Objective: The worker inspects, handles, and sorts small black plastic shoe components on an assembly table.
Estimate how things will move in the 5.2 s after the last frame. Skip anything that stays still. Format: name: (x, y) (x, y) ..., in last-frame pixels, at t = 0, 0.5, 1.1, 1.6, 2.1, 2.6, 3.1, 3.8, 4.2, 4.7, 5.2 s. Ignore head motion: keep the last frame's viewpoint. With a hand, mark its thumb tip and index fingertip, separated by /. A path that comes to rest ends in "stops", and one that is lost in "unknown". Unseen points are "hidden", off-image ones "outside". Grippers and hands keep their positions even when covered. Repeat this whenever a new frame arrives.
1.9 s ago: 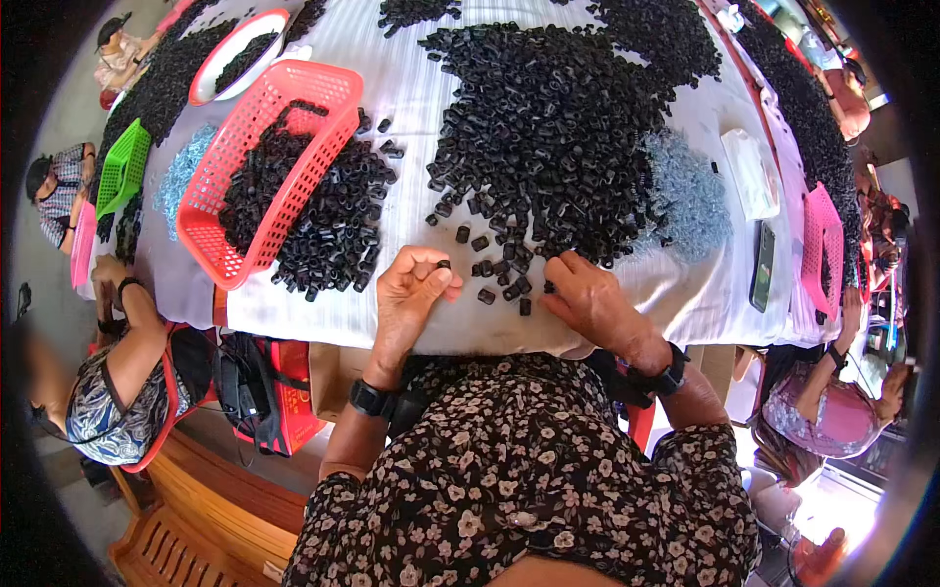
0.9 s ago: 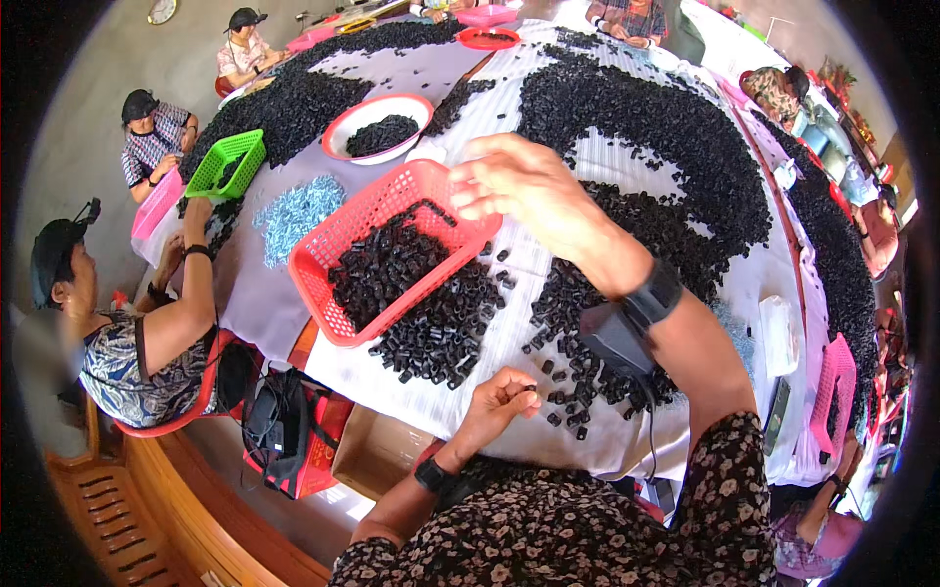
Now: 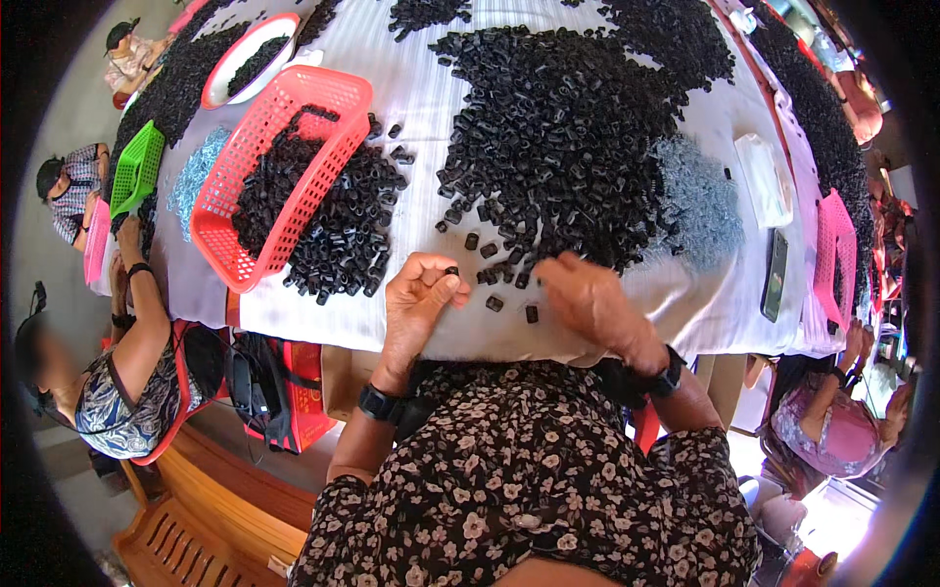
small black plastic shell: (452, 271) (453, 273) (454, 274) (503, 288) (510, 295) (510, 296) (514, 296) (518, 300) (512, 299) (485, 280) (487, 272)
small black plastic insert: hidden hidden (530, 257) (539, 287) (546, 281) (546, 283) (537, 285) (528, 290) (514, 297) (485, 279) (487, 271)
right hand: (560, 288)/(555, 282) (522, 285)/(524, 282) (539, 264)/(539, 259) (544, 291)/(539, 281) (552, 276)/(536, 270) (544, 290)/(535, 278) (539, 290)/(534, 278) (535, 298)/(527, 285) (520, 316)/(519, 296) (498, 330)/(501, 298) (505, 316)/(510, 291)

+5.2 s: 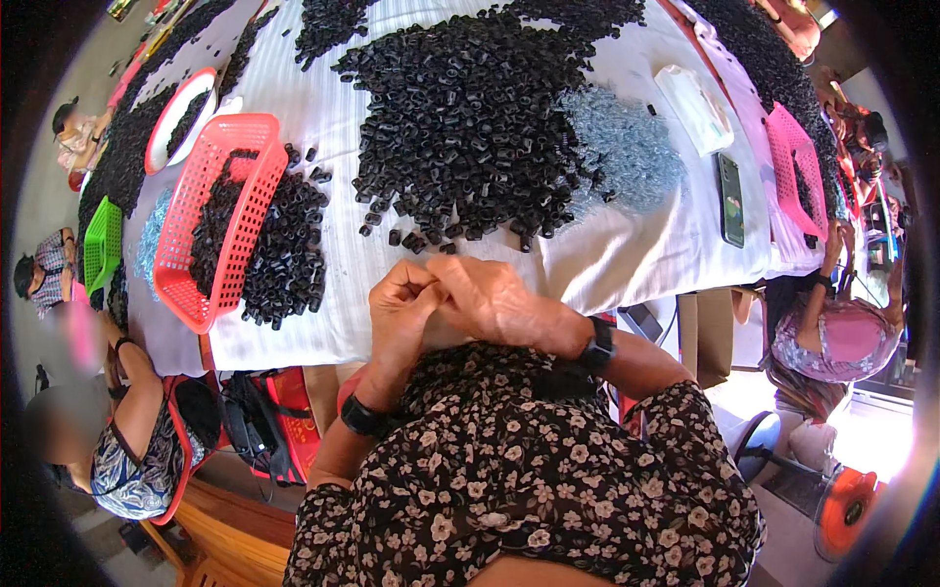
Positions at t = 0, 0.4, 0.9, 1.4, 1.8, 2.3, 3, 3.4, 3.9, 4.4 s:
small black plastic shell: (414, 264) (413, 257) (378, 259) (199, 240) hidden hidden hidden hidden hidden hidden
small black plastic insert: (414, 263) (413, 257) (378, 259) (199, 240) hidden hidden hidden hidden hidden hidden
small black plastic shell: hidden hidden hidden hidden (365, 229) (379, 221) (372, 231) (418, 268) (400, 265) (427, 280)
tiny clear blue plastic piece: hidden hidden hidden hidden hidden hidden (580, 225) (433, 251) (440, 253) (434, 271)
left hand: (440, 281)/(440, 278) (415, 273)/(415, 242) (389, 274)/(366, 245) (207, 245)/(187, 235) (292, 227)/(288, 221) (380, 228)/(376, 214) (365, 237)/(371, 228) (420, 279)/(420, 262) (405, 268)/(408, 251) (425, 289)/(425, 271)
right hand: (440, 303)/(437, 277) (602, 216)/(604, 210) (606, 219)/(610, 216) (605, 220)/(604, 205) (594, 223)/(604, 220) (590, 224)/(601, 224) (587, 224)/(590, 217) (447, 255)/(445, 244) (450, 263)/(449, 253) (442, 273)/(444, 268)

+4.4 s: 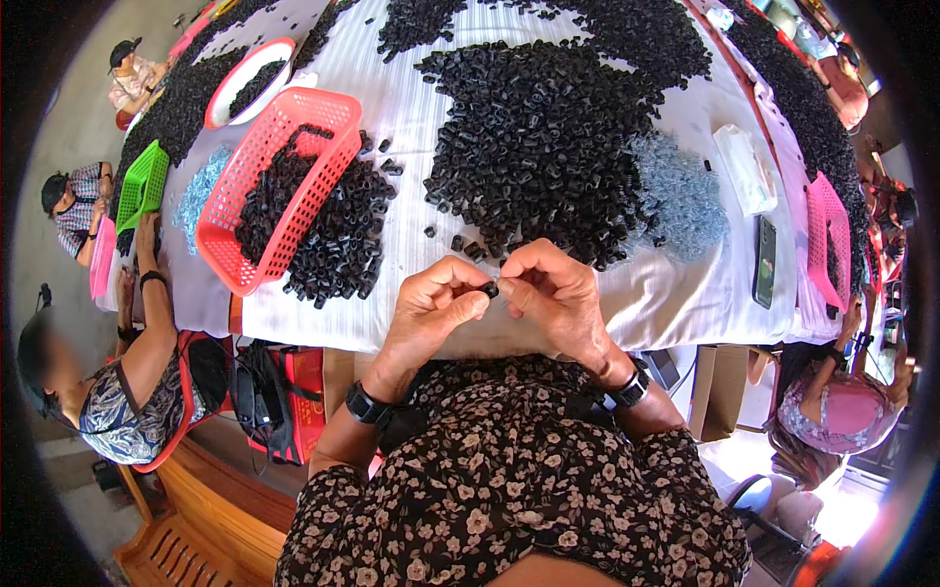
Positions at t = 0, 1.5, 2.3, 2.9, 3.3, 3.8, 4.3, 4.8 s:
small black plastic shell: (489, 289) (440, 303) (450, 285) (480, 292) hidden hidden hidden hidden
small black plastic insert: hidden (429, 233) (470, 274) (486, 284) hidden hidden hidden hidden
left hand: (485, 298)/(486, 281) (432, 305)/(437, 299) (444, 288)/(449, 283) (475, 296)/(477, 290) (469, 290)/(467, 291) (469, 294)/(469, 293) (467, 288)/(469, 291) (471, 287)/(471, 295)
right hand: (505, 285)/(508, 281) (448, 244)/(447, 238) (480, 267)/(478, 262) (497, 286)/(496, 279) (480, 307)/(480, 291) (466, 310)/(475, 290) (455, 310)/(468, 286) (474, 307)/(483, 290)

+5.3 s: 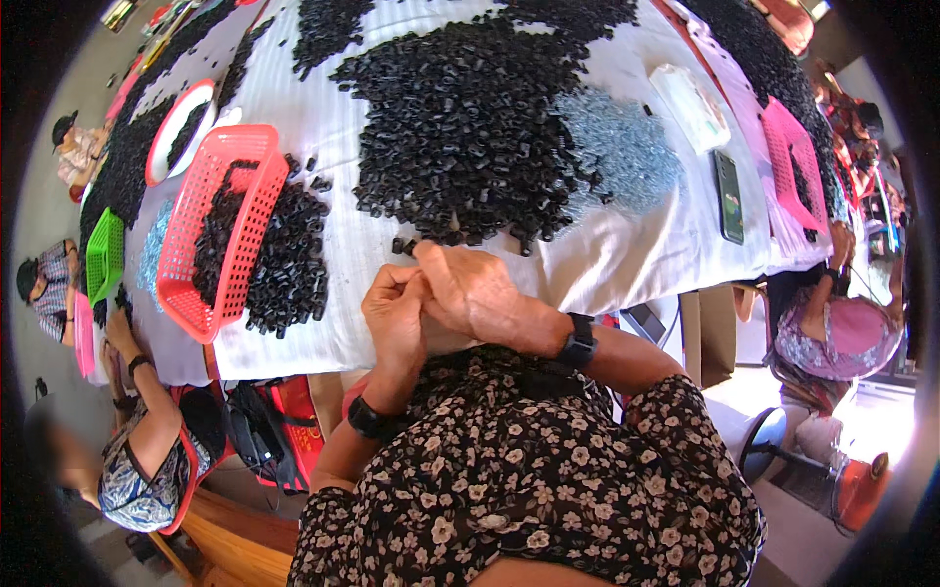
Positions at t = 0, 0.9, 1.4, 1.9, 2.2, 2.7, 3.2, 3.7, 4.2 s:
small black plastic shell: hidden (429, 270) (288, 253) (200, 244) hidden hidden hidden hidden hidden
small black plastic insert: hidden (429, 270) (288, 253) (200, 244) hidden hidden hidden hidden hidden
small black plastic shell: hidden hidden hidden hidden hidden (398, 246) (398, 246) (391, 250) (421, 269)
left hand: (419, 273)/(419, 278) (415, 267)/(416, 264) (209, 252)/(205, 236) (213, 257)/(206, 248) (212, 259)/(204, 253) (212, 258)/(206, 253) (379, 258)/(385, 240) (385, 252)/(389, 238) (404, 272)/(414, 262)
right hand: (423, 291)/(425, 260) (452, 286)/(453, 274) (577, 227)/(577, 219) (599, 238)/(599, 227) (605, 244)/(603, 235) (561, 236)/(565, 223) (564, 233)/(568, 222) (567, 229)/(566, 222) (456, 271)/(456, 263)

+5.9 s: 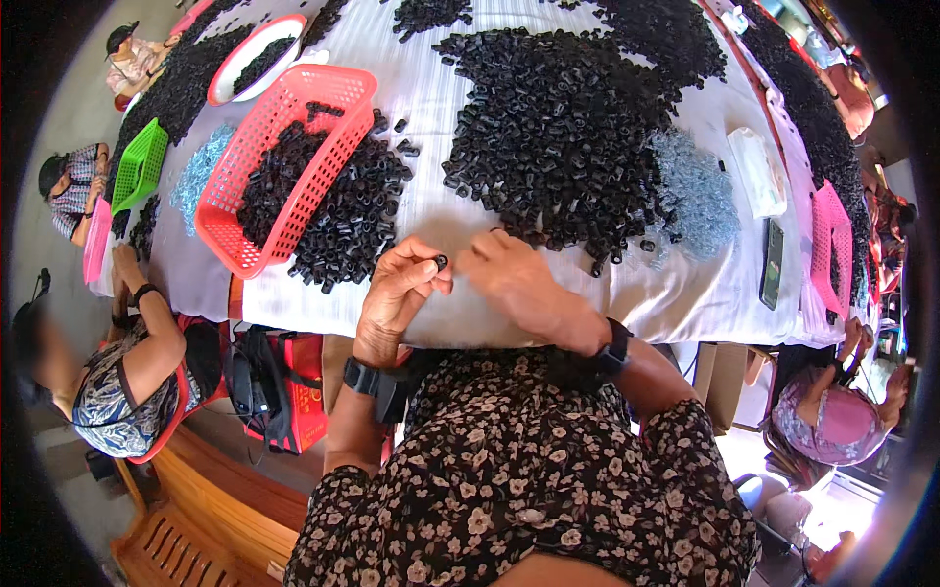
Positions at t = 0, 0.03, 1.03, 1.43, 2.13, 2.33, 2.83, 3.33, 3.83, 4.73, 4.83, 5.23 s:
small black plastic shell: (441, 261) (441, 262) (503, 274) (508, 275) (500, 269) (498, 268) (493, 264) (491, 262) hidden hidden hidden hidden
small black plastic insert: hidden hidden (512, 265) (515, 269) (503, 266) (500, 266) (493, 264) (491, 262) hidden hidden hidden hidden
small black plastic shell: (490, 268) (490, 268) (490, 268) (490, 268) (490, 268) (490, 268) (490, 268) (490, 268) (490, 268) (492, 269) (491, 265) (511, 278)
left hand: (430, 265)/(435, 259) (431, 264)/(436, 259) (496, 278)/(496, 270) (502, 276)/(500, 275) (500, 271)/(497, 279) (495, 270)/(495, 276) (480, 263)/(478, 268) (478, 261)/(475, 264) (269, 184)/(263, 185) (489, 274)/(488, 264) (489, 275)/(486, 268) (504, 286)/(508, 274)
right hand: (487, 276)/(481, 270) (479, 277)/(472, 272) (520, 270)/(513, 256) (521, 282)/(519, 268) (498, 290)/(498, 273) (502, 287)/(494, 263) (622, 266)/(630, 257) (639, 271)/(645, 270) (634, 270)/(640, 273) (636, 274)/(639, 269) (628, 272)/(633, 267) (540, 279)/(544, 271)

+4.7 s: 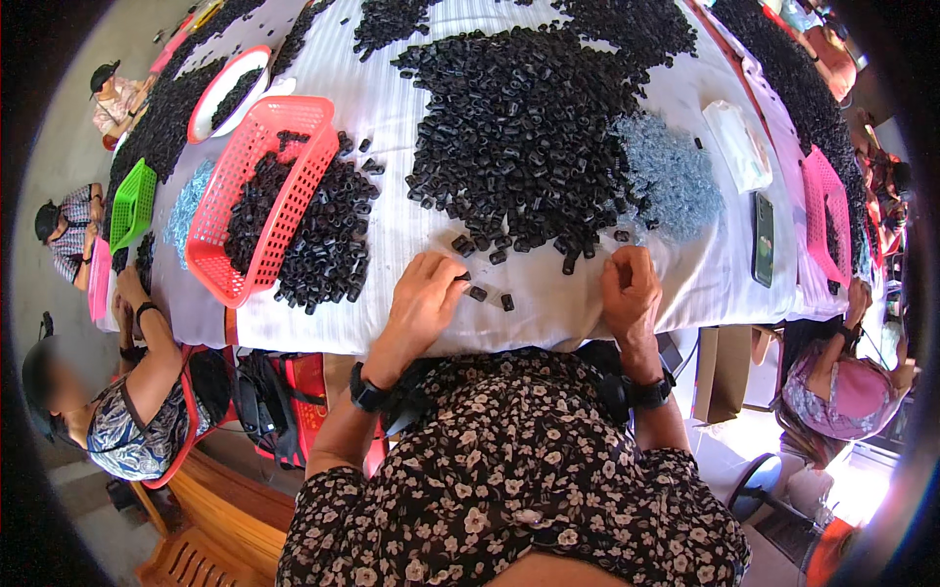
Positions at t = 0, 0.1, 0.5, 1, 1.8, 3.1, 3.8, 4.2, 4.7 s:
small black plastic shell: (463, 276) (460, 272) (473, 284) (448, 271) (488, 309) (460, 305) stops
tiny clear blue plastic piece: hidden hidden (493, 275) (477, 296) (489, 300) hidden hidden hidden hidden
left hand: (462, 281)/(460, 271) (461, 282)/(457, 276) (467, 293)/(471, 280) (455, 281)/(447, 268) (486, 318)/(488, 305) (447, 307)/(451, 301) stops
right hand: (614, 265)/(617, 261) (604, 265)/(608, 259) (501, 282)/(503, 275) (486, 301)/(487, 297) (494, 305)/(497, 298) (501, 264)/(483, 250) (476, 257)/(465, 246) (524, 261)/(512, 253) (495, 239)/(493, 237)

